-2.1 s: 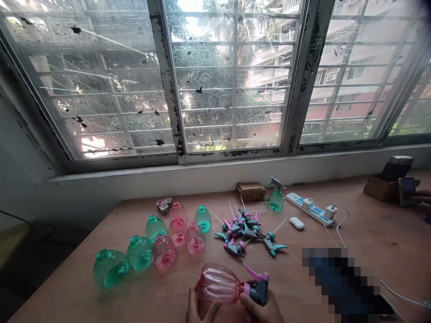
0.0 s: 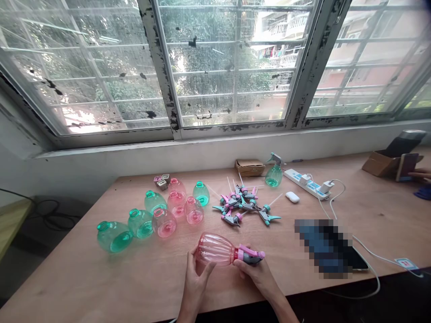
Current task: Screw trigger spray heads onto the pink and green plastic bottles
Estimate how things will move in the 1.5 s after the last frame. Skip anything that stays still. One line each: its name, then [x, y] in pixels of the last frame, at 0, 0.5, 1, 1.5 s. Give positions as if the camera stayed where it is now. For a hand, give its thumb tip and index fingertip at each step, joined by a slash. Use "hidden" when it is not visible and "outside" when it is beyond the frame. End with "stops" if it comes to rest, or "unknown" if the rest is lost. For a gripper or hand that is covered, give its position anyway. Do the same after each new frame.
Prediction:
pink plastic bottle: [216, 249] [216, 248] [211, 253] [234, 227]
pink and grey spray head: [251, 257] [249, 255] [245, 260] [271, 232]
right hand: [235, 260]/[239, 256] [236, 259]/[236, 251] [231, 265]/[230, 254] [256, 234]/[259, 241]

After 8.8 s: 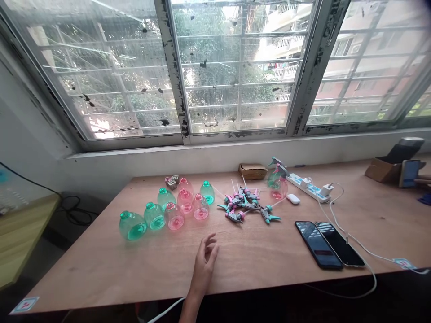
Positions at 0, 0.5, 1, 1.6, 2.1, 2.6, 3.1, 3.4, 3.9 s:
pink plastic bottle: [174, 217] [173, 212] [180, 218] [215, 243] [216, 240] [217, 240] [223, 242] stops
pink and grey spray head: [234, 216] [234, 216] [234, 216] [233, 215] [289, 226] [270, 227] [254, 241] [255, 243] [256, 245]
left hand: [216, 246]/[215, 235] [186, 208]/[166, 202] [189, 215]/[174, 209] [225, 250]/[208, 233] [216, 248]/[208, 228] [213, 249]/[208, 229] [221, 250]/[208, 229] [226, 255]/[209, 231] [221, 253]/[209, 235]

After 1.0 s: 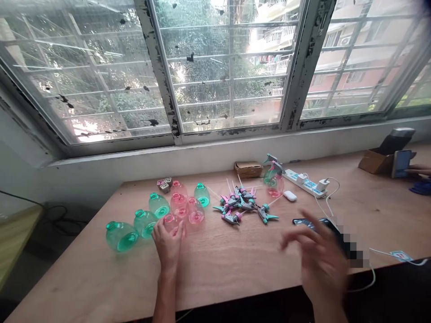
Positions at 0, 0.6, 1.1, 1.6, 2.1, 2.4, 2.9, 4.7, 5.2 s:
pink plastic bottle: [173, 225] [211, 250] [212, 246] [213, 246] [219, 248] [220, 249] [221, 249] hidden [219, 248]
pink and grey spray head: [232, 218] [229, 218] [287, 229] [267, 230] [251, 246] [252, 248] [253, 250] hidden [252, 252]
left hand: [182, 221]/[166, 215] [222, 257]/[204, 239] [212, 255]/[203, 235] [209, 256]/[203, 236] [218, 257]/[203, 236] [223, 262]/[205, 237] [218, 260]/[205, 240] unknown
right hand: [290, 233]/[289, 220] [231, 225]/[226, 213] [295, 234]/[285, 226] [271, 232]/[264, 231] [244, 251]/[244, 240] [242, 254]/[241, 245] [241, 255]/[239, 248] unknown

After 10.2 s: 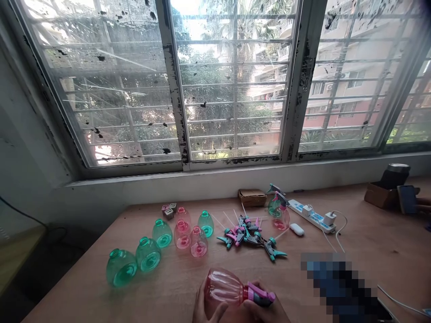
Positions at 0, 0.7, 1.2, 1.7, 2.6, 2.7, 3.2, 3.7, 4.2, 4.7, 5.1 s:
pink and grey spray head: [261, 295] [263, 292] [261, 293] [262, 293] [263, 289] [262, 291] [264, 292] stops
left hand: [221, 302]/[209, 277] [221, 304]/[211, 278] [221, 304]/[210, 278] [224, 306]/[210, 277] [225, 308]/[212, 277] [226, 311]/[210, 277] [227, 312]/[211, 276] [227, 314]/[212, 276] [227, 311]/[212, 278] [229, 313]/[213, 277] [228, 315]/[213, 276]
right hand: [247, 301]/[246, 295] [248, 296]/[247, 291] [247, 299]/[247, 293] [247, 298]/[245, 290] [250, 294]/[247, 290] [249, 297]/[246, 290] [250, 295]/[247, 287] [249, 296]/[248, 288] [250, 296]/[248, 287] stops

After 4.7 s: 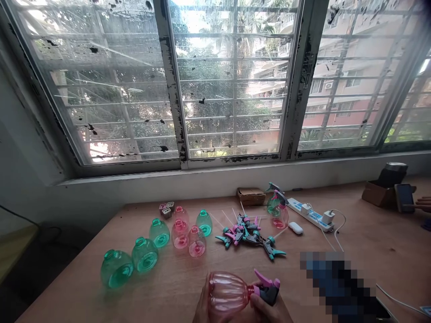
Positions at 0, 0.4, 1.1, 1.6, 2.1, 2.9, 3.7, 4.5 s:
left hand: [227, 315]/[211, 277] [227, 317]/[211, 276] [226, 316]/[211, 278] [225, 314]/[210, 279] [225, 312]/[210, 277] [225, 312]/[211, 277] [220, 304]/[212, 278] [220, 300]/[211, 280]

